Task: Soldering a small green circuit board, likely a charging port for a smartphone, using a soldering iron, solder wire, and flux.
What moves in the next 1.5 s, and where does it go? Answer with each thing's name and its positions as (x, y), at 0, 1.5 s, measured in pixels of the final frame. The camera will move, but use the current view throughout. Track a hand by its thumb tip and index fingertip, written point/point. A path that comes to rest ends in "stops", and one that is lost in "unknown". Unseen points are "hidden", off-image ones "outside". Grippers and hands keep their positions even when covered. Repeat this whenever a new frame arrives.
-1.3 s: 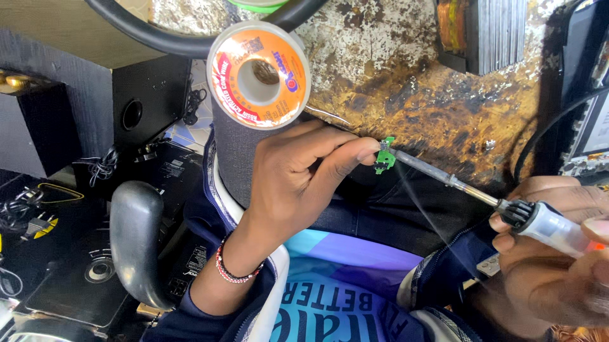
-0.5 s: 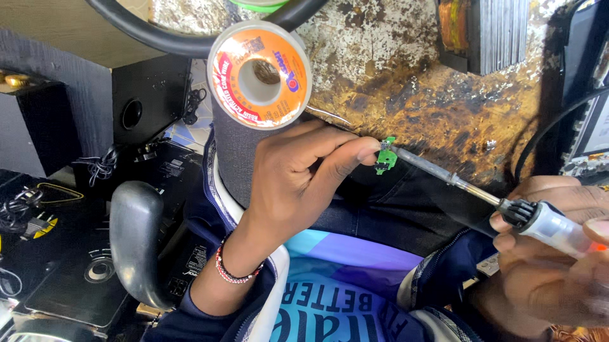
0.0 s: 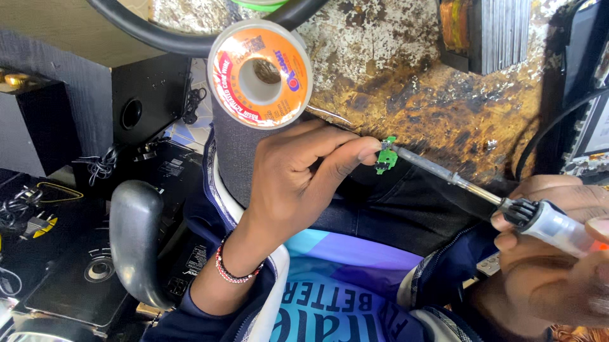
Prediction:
small green circuit board: (386, 156) (430, 265)
soldering iron with white handle: (521, 213) (523, 242)
left hand: (369, 146)/(370, 160) (407, 272)/(421, 249)
right hand: outside/(507, 243) (451, 292)/(505, 297)

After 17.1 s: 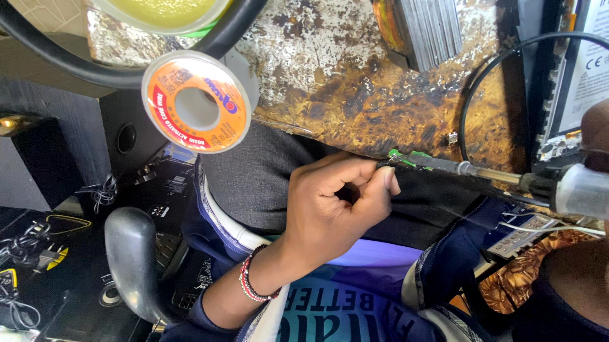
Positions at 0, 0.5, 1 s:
small green circuit board: (407, 160) (409, 160) (425, 214)
left hand: (387, 173)/(385, 200) (387, 172)/(386, 199) (394, 223)/(410, 227)

